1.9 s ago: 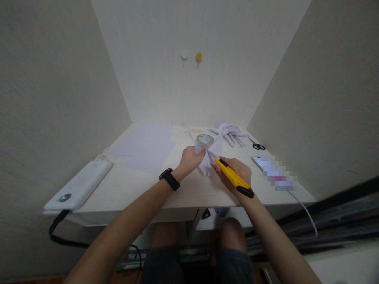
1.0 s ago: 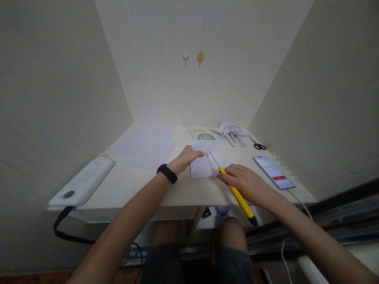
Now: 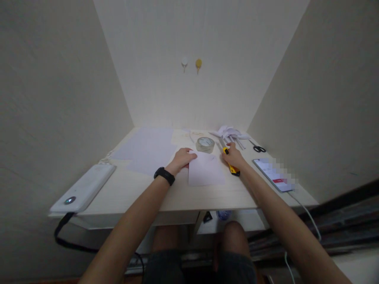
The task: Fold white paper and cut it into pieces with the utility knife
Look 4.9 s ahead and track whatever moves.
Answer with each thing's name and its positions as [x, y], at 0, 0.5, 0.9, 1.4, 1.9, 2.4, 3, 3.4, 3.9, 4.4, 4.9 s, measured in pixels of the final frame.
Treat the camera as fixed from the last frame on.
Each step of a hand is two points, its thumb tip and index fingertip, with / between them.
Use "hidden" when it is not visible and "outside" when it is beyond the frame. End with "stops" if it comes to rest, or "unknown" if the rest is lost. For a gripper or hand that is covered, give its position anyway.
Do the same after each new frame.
yellow utility knife: [229, 159] [230, 169] stops
small piece of white tape: hidden hidden hidden hidden hidden hidden hidden hidden [141, 150] [207, 152] [206, 156]
left hand: [196, 157]/[197, 155] [192, 153]/[190, 151] [192, 151]/[194, 148] [172, 149]/[174, 147] [102, 164]/[110, 163] [105, 165]/[110, 166] [102, 162]/[104, 160] [99, 167]/[96, 168] [141, 152]/[142, 154] [211, 156]/[213, 158] [204, 152]/[203, 161]
right hand: [224, 154]/[226, 147] [225, 155]/[228, 153] [226, 152]/[227, 149] [226, 155]/[225, 154] [225, 155]/[225, 156] [225, 155]/[225, 155] [224, 156]/[225, 156] [224, 156]/[225, 156] [220, 152]/[220, 152] [206, 152]/[206, 152] [208, 157]/[206, 157]

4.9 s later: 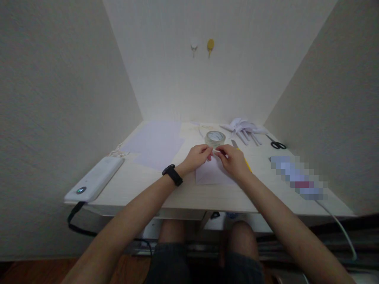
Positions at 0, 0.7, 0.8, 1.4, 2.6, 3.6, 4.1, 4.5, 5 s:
white paper square with slits: [214, 173] [214, 173] [214, 173] [214, 173] [214, 173] [214, 173] [212, 166] [209, 170] [222, 182]
small piece of white tape: [214, 151] [215, 151] [215, 151] [216, 153] [215, 152] [224, 152] [231, 148] [229, 166] hidden
left hand: [213, 147]/[212, 157] [213, 149]/[211, 154] [214, 149]/[212, 153] [214, 151]/[212, 156] [213, 152]/[212, 155] [215, 153]/[214, 154] [229, 187]/[223, 182] [217, 179]/[219, 176] [219, 181]/[218, 164]
right hand: [217, 153]/[215, 152] [215, 153]/[215, 152] [215, 153]/[216, 151] [215, 153]/[219, 153] [215, 153]/[216, 151] [226, 142]/[227, 145] [236, 142]/[233, 143] [240, 156]/[239, 157] [235, 168]/[231, 164]

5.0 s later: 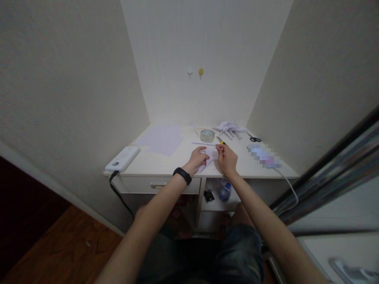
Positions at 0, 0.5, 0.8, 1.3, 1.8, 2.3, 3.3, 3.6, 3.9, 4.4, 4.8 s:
left hand: [208, 158]/[207, 148] [210, 154]/[206, 152] [210, 150]/[208, 153] [203, 168]/[204, 167] [211, 172]/[212, 173] [207, 149]/[206, 154] [208, 155]/[207, 150] [207, 155]/[207, 151] [207, 153]/[207, 151] [210, 150]/[207, 157] [206, 151]/[205, 154]
right hand: [218, 148]/[216, 147] [222, 146]/[220, 147] [217, 145]/[217, 147] [220, 145]/[220, 149] [216, 145]/[216, 149] [211, 149]/[209, 151] [212, 150]/[211, 152] [216, 146]/[215, 148] [213, 147]/[212, 150] stops

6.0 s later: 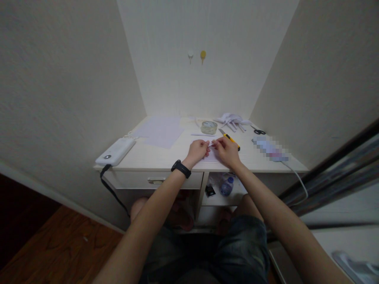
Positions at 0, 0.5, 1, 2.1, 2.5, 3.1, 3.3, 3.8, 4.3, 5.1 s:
left hand: [208, 142]/[209, 149] [209, 146]/[211, 149] [209, 146]/[211, 149] [211, 147]/[212, 148] [211, 147]/[212, 146] [210, 149]/[213, 147] [211, 149]/[213, 147] [211, 147]/[211, 145] [210, 149]/[213, 146] [208, 146]/[209, 143]

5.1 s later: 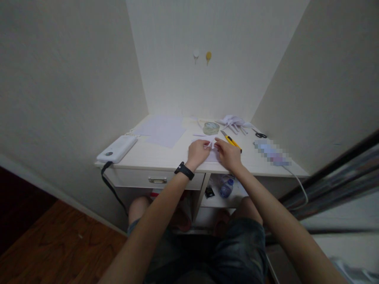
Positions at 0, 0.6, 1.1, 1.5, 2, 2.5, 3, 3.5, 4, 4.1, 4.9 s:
left hand: [210, 147]/[211, 144] [213, 148]/[213, 148] [214, 149]/[212, 149] [211, 148]/[210, 148] [214, 147]/[211, 147] [213, 147]/[212, 146] [210, 147]/[209, 144] [194, 141]/[193, 139] [196, 142]/[197, 141] [196, 142]/[197, 141] [205, 136]/[205, 137]

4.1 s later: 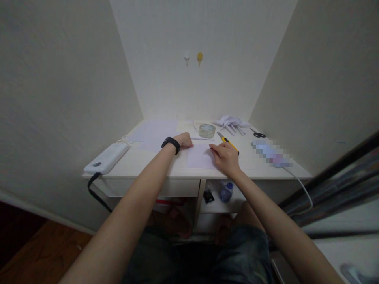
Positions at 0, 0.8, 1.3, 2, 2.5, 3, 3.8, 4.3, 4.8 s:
left hand: [191, 147]/[192, 145] [199, 140]/[200, 141] [203, 141]/[202, 142] [203, 142]/[203, 142] [206, 147]/[206, 147] [204, 151]/[207, 149] [204, 150]/[200, 143] stops

